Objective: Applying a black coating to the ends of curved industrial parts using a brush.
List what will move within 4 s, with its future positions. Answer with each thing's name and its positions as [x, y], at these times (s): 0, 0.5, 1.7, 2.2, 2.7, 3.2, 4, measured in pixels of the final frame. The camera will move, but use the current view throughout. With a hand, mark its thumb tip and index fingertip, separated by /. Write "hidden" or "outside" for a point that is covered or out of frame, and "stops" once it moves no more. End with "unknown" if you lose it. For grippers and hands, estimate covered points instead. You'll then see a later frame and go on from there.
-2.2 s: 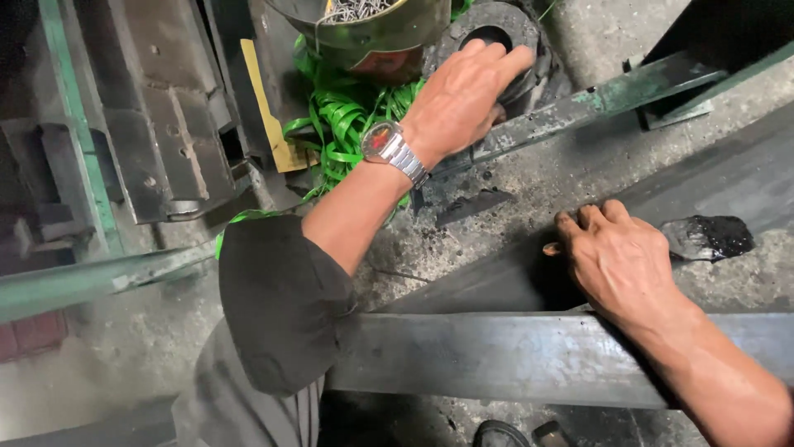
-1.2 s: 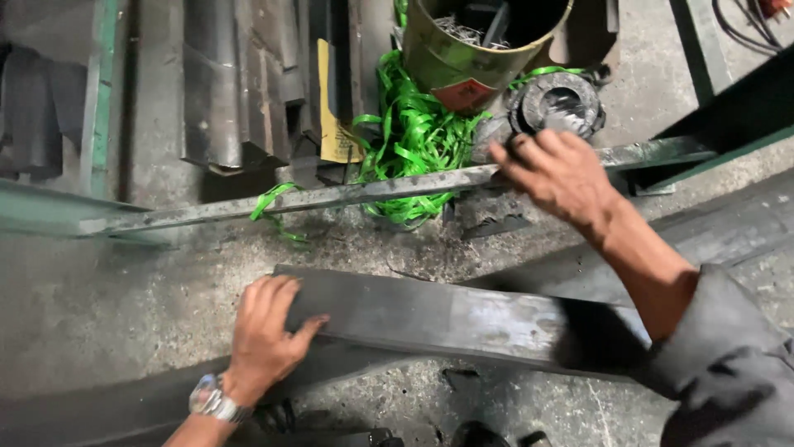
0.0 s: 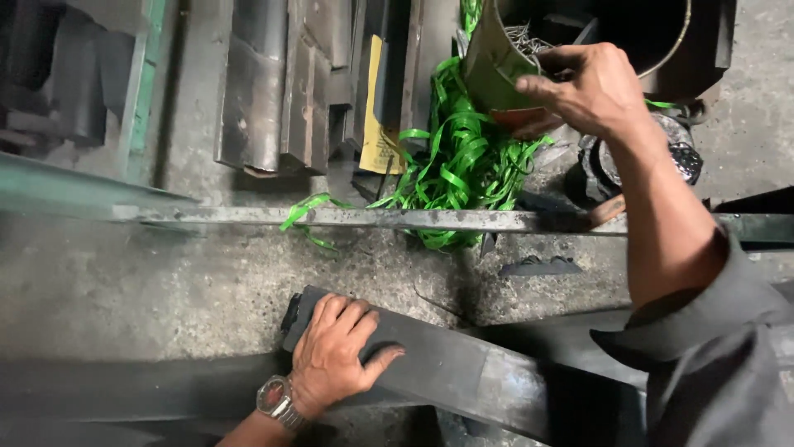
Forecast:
single metal staple: hidden [600, 42] [780, 135] [791, 140] [791, 137] [787, 139] outside
long curved black rubber strip: [478, 376] [485, 376] [534, 367] stops
left hand: [398, 355]/[378, 318] [397, 351]/[378, 323] [566, 67]/[566, 46] [527, 88]/[535, 67] [525, 88]/[548, 63] [523, 78]/[537, 71] [593, 38]/[573, 51]
right hand: [520, 86]/[539, 59] [600, 53]/[576, 57] [778, 162]/[786, 149] [790, 157]/outside [788, 157]/outside [786, 160]/outside outside

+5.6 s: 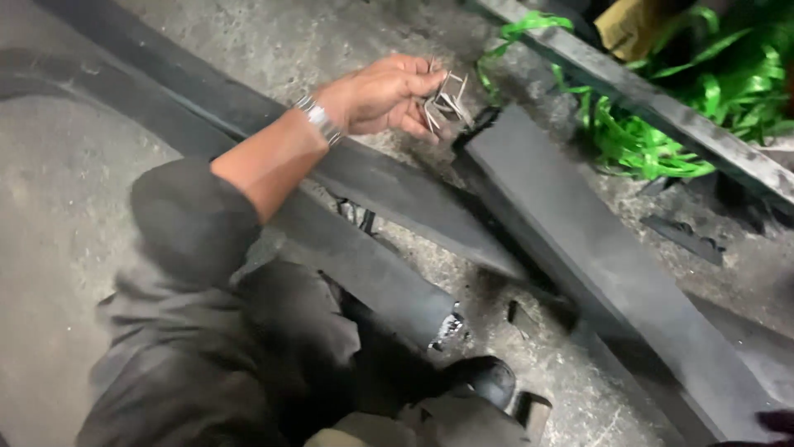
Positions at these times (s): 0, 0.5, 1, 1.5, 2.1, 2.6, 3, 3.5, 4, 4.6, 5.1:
bunch of metal staples: [447, 102] [403, 98] [403, 98] [403, 98] [403, 98] [434, 95] [431, 97] [444, 106] [408, 100] [420, 114] [420, 114]
single metal staple: hidden hidden [379, 154] hidden hidden hidden hidden hidden hidden [411, 85] [429, 109]
long curved black rubber strip: [310, 230] [310, 230] [272, 195] [278, 200] [288, 200] [286, 200] [287, 203] [284, 200] [279, 204] [284, 207] [281, 201]
left hand: [442, 75]/[452, 89] [399, 74]/[397, 74] [284, 141]/[276, 127] [281, 149]/[271, 138] [286, 146]/[278, 136] [287, 144]/[278, 136] [288, 146]/[280, 138] [282, 146]/[273, 138] [280, 145]/[273, 139] [285, 147]/[279, 140] [285, 146]/[279, 140]

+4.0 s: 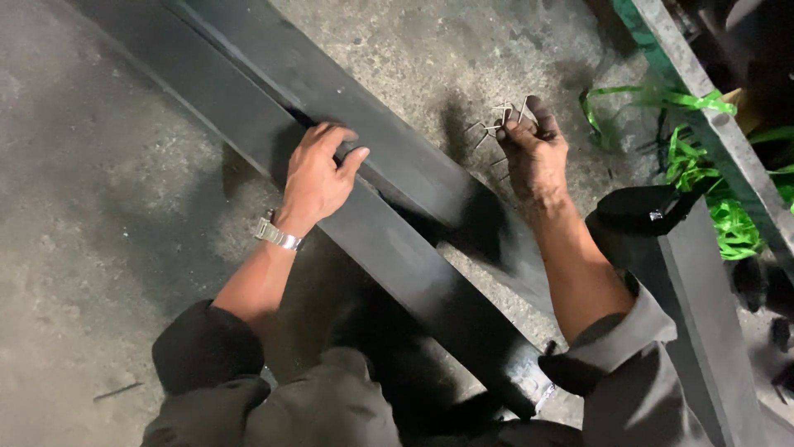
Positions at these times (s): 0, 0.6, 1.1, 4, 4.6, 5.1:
single metal staple: hidden [514, 116] [512, 141] hidden hidden hidden
long curved black rubber strip: [354, 230] [355, 232] [353, 224] [423, 260] [421, 285] [484, 331]
left hand: [365, 151]/[351, 137] [366, 152]/[355, 138] [366, 151]/[355, 138] [486, 407]/[564, 351] [477, 389]/[546, 343] [457, 405]/[542, 360]
right hand: [514, 126]/[529, 101] [512, 127]/[523, 105] [532, 140]/[530, 128] outside outside/[551, 446] [394, 363]/[430, 355]

